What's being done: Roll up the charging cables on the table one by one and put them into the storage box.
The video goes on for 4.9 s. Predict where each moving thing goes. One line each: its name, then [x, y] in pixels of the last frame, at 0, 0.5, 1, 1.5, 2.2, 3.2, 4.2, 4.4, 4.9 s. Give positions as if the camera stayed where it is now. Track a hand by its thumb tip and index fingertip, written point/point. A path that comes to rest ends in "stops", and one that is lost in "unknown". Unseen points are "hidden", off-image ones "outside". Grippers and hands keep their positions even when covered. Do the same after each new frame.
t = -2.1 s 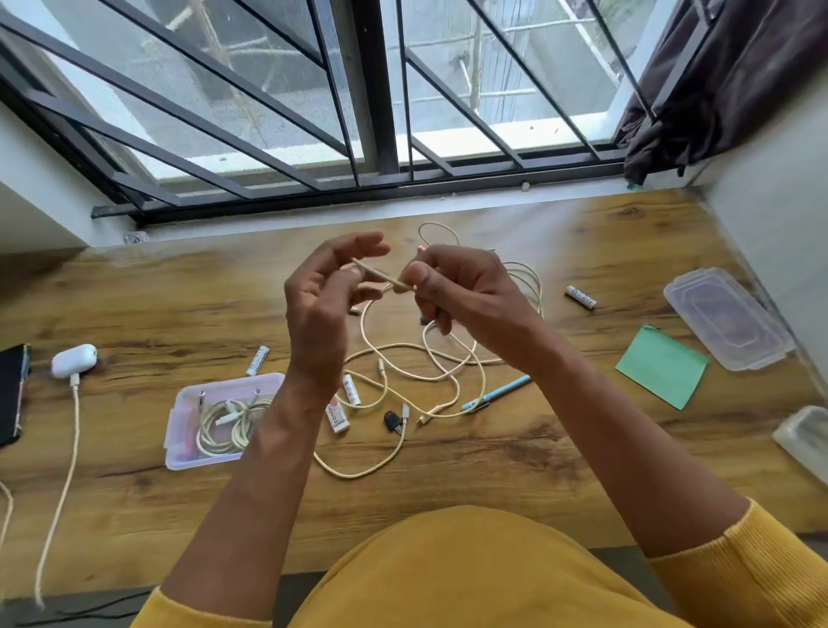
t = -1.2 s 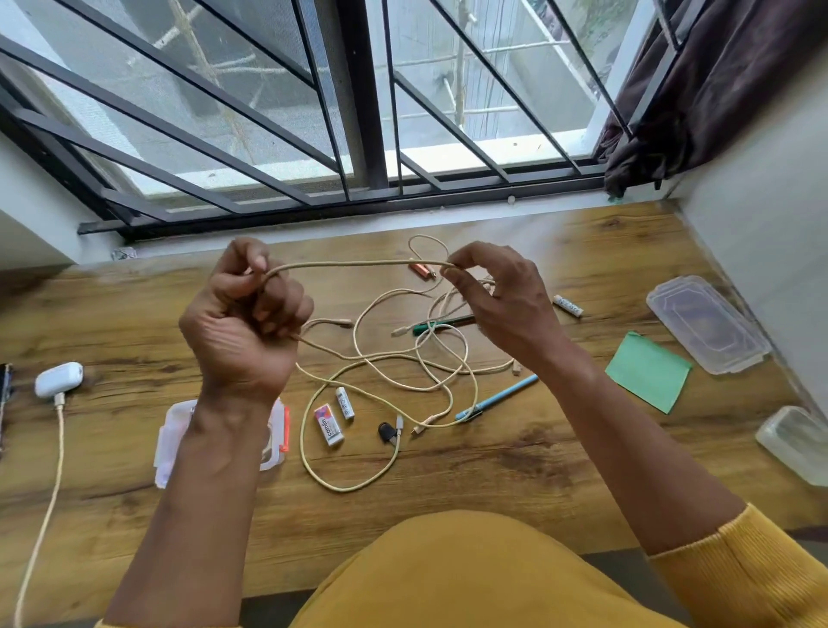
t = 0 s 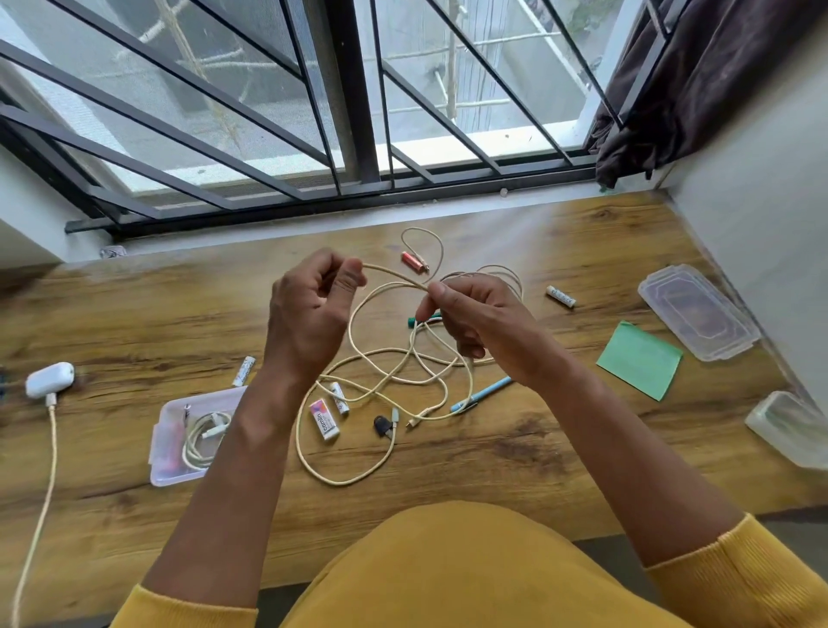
beige charging cable: [395, 276] [414, 251] [448, 300] [389, 299] [422, 261] [386, 317] [408, 242] [397, 270] [384, 316]
left hand: [356, 259]/[361, 281] [359, 272]/[367, 294] [441, 333]/[448, 329] [383, 287]/[377, 301] [379, 285]/[393, 312] [379, 272]/[353, 299] [404, 297]/[407, 343] [386, 275]/[382, 325] [383, 267]/[360, 298]
right hand: [436, 288]/[423, 321] [442, 278]/[421, 264] [445, 273]/[433, 250] [392, 309]/[387, 329] [420, 270]/[392, 246] [394, 341]/[380, 341] [405, 264]/[395, 235] [401, 284]/[391, 287] [402, 326]/[379, 340]

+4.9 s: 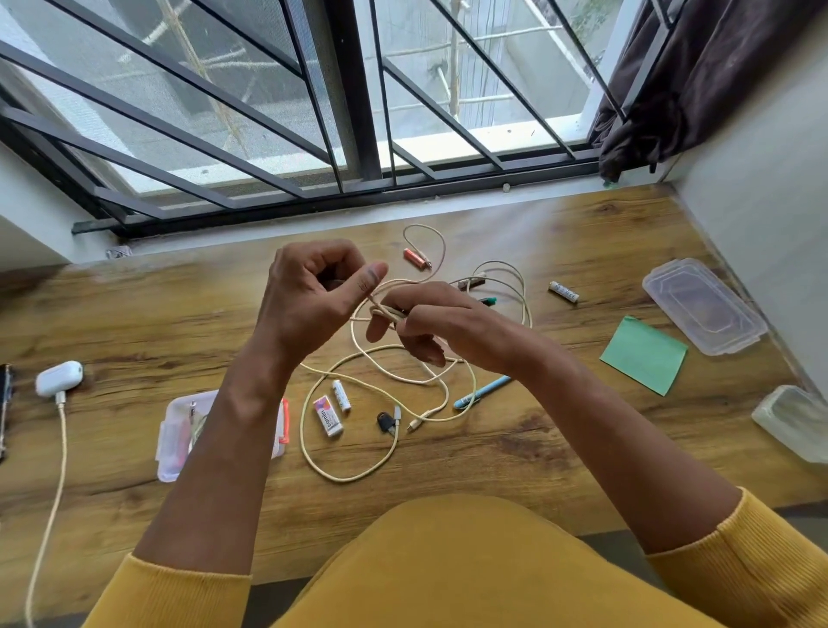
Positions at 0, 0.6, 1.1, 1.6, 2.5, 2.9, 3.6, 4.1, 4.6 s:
beige charging cable: [386, 312] [425, 234] [434, 237] [398, 319] [442, 229] [437, 243] [402, 316] [386, 306] [375, 312]
left hand: [383, 263]/[361, 294] [375, 269]/[391, 321] [429, 297]/[437, 328] [381, 261]/[363, 298] [413, 307]/[421, 283] [436, 300]/[432, 284] [409, 292]/[415, 271] [375, 272]/[371, 287] [358, 268]/[358, 282]
right hand: [403, 322]/[380, 336] [438, 222]/[387, 217] [432, 237]/[414, 224] [404, 298]/[379, 332] [431, 240]/[420, 219] [426, 257]/[413, 241] [405, 252]/[372, 323] [411, 277]/[398, 285] [381, 318]/[399, 298]

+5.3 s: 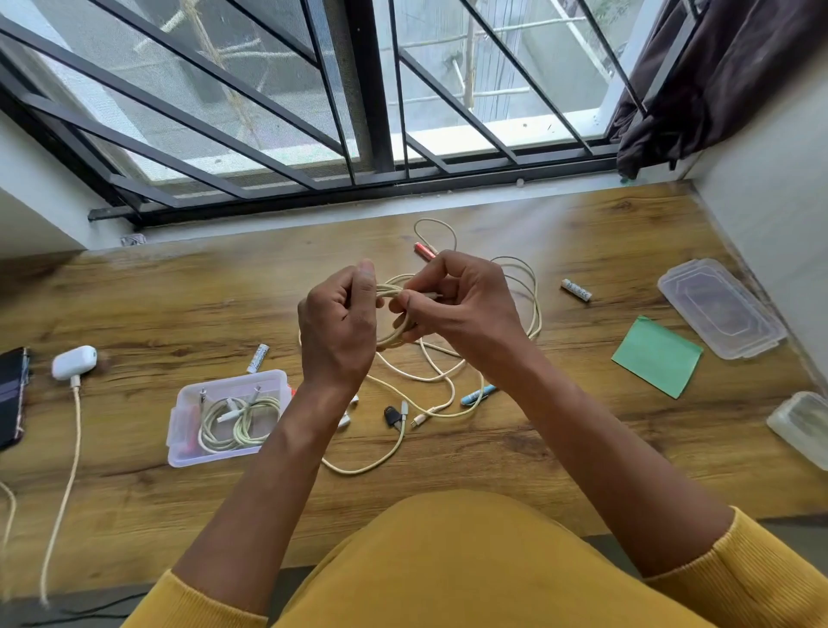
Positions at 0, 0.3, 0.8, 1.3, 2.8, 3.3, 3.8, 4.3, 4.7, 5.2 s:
beige charging cable: [391, 313] [395, 319] [405, 325] [405, 323] [383, 288] [384, 279] [386, 286] [384, 282] [393, 292] [389, 290]
left hand: [362, 259]/[367, 308] [367, 261]/[366, 315] [399, 257]/[396, 310] [385, 267]/[377, 312] [327, 234]/[358, 262] [317, 213]/[354, 243] [337, 233]/[363, 269] [362, 238]/[377, 283] [351, 238]/[358, 286] [338, 239]/[346, 288]
right hand: [403, 300]/[415, 296] [408, 293]/[414, 286] [406, 291]/[406, 286] [413, 296]/[412, 298] [417, 294]/[413, 270] [402, 309]/[393, 297] [419, 288]/[409, 263] [389, 292]/[394, 282] [403, 276]/[409, 265] [428, 269]/[424, 270]

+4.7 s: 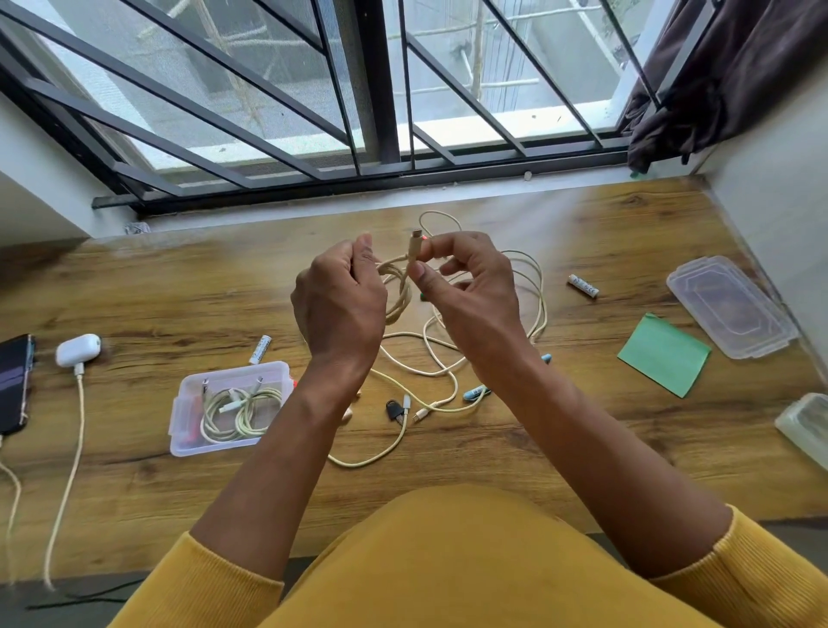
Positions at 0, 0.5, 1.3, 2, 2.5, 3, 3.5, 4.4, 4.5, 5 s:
beige charging cable: [397, 285] [393, 283] [408, 291] [398, 285] [400, 291] [406, 292] [407, 295] [403, 305] [408, 305] [417, 300]
left hand: [355, 230]/[361, 279] [342, 230]/[349, 280] [388, 230]/[401, 272] [353, 225]/[369, 225] [353, 245]/[378, 240] [360, 251]/[390, 251] [372, 245]/[405, 265] [398, 264]/[406, 269] [406, 259]/[413, 274] [396, 272]/[400, 274]
right hand: [407, 269]/[414, 258] [433, 262]/[429, 263] [429, 303]/[414, 295] [421, 292]/[410, 262] [408, 299]/[409, 290] [417, 287]/[428, 270] [417, 291]/[418, 277] [419, 287]/[418, 277] [422, 285]/[423, 276] [433, 287]/[435, 275]

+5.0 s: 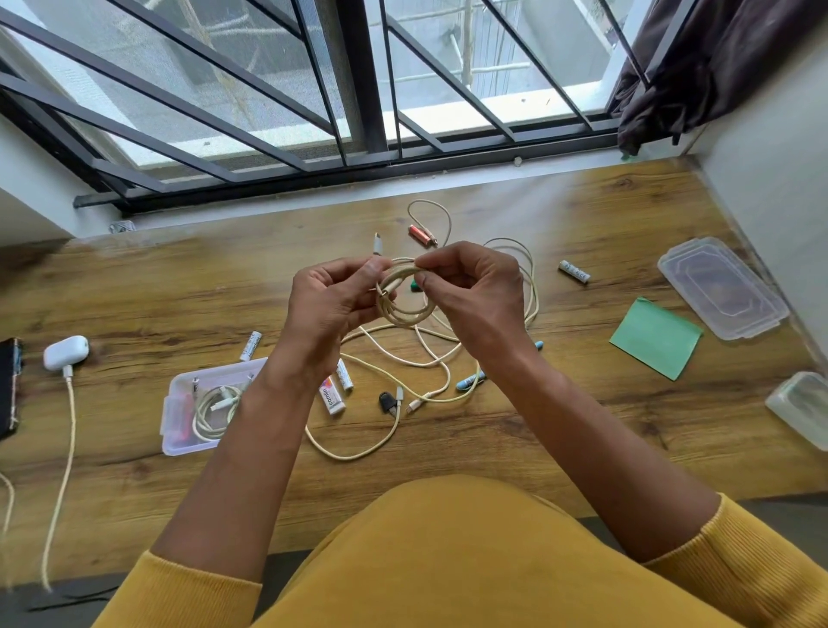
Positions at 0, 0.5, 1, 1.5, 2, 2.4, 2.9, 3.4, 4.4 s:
beige charging cable: [405, 291] [412, 288] [414, 291] [413, 291] [407, 292] [403, 296] [406, 288] [409, 293] [272, 358]
left hand: [382, 263]/[387, 265] [388, 260]/[398, 269] [390, 282]/[413, 289] [387, 279]/[406, 275] [383, 278]/[386, 253] [392, 285]/[389, 259] [385, 268]/[385, 261] [382, 273]/[389, 270] [247, 361]/[251, 348]
right hand: [420, 277]/[422, 265] [428, 267]/[431, 256] [429, 270]/[431, 257] [432, 273]/[432, 266] [424, 278]/[421, 266] [419, 286]/[391, 265] [423, 279]/[424, 267] [423, 278]/[425, 267] [299, 353]/[298, 340]

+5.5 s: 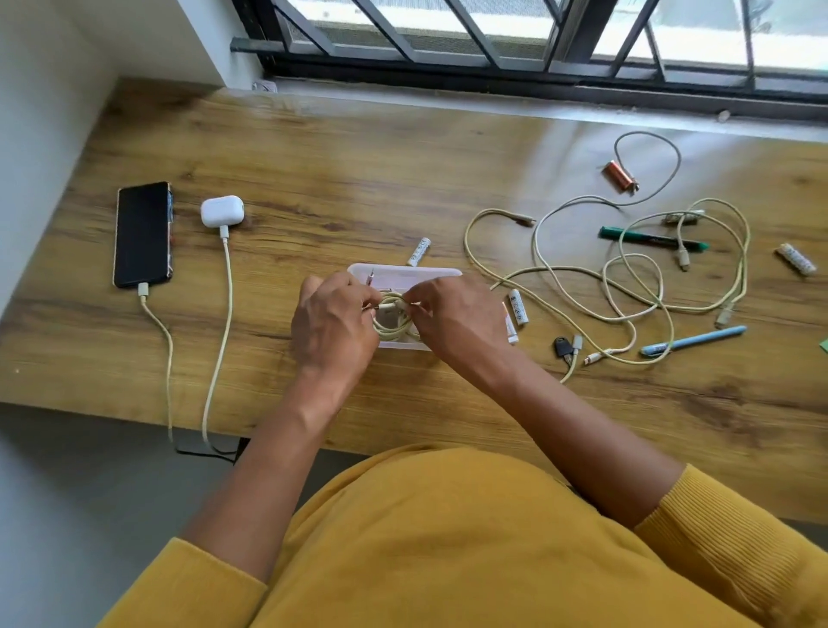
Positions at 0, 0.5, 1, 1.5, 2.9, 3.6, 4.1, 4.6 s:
pale yellow charging cable: [670, 324] [670, 324] [670, 324] [675, 327] [698, 183] [698, 202] [720, 224] [744, 232]
left hand: [363, 307]/[374, 292] [375, 288]/[387, 268] [558, 272]/[564, 265] [624, 291]/[627, 282] [643, 199]/[678, 207] [545, 219]/[556, 217] [700, 226]/[707, 232] [679, 243]/[687, 251]
right hand: [406, 295]/[404, 294] [447, 292]/[439, 282] [595, 283]/[587, 278] [684, 303]/[683, 293] [790, 242]/[781, 244] [773, 252]/[723, 256] [755, 245]/[722, 259] [778, 229]/[771, 216]

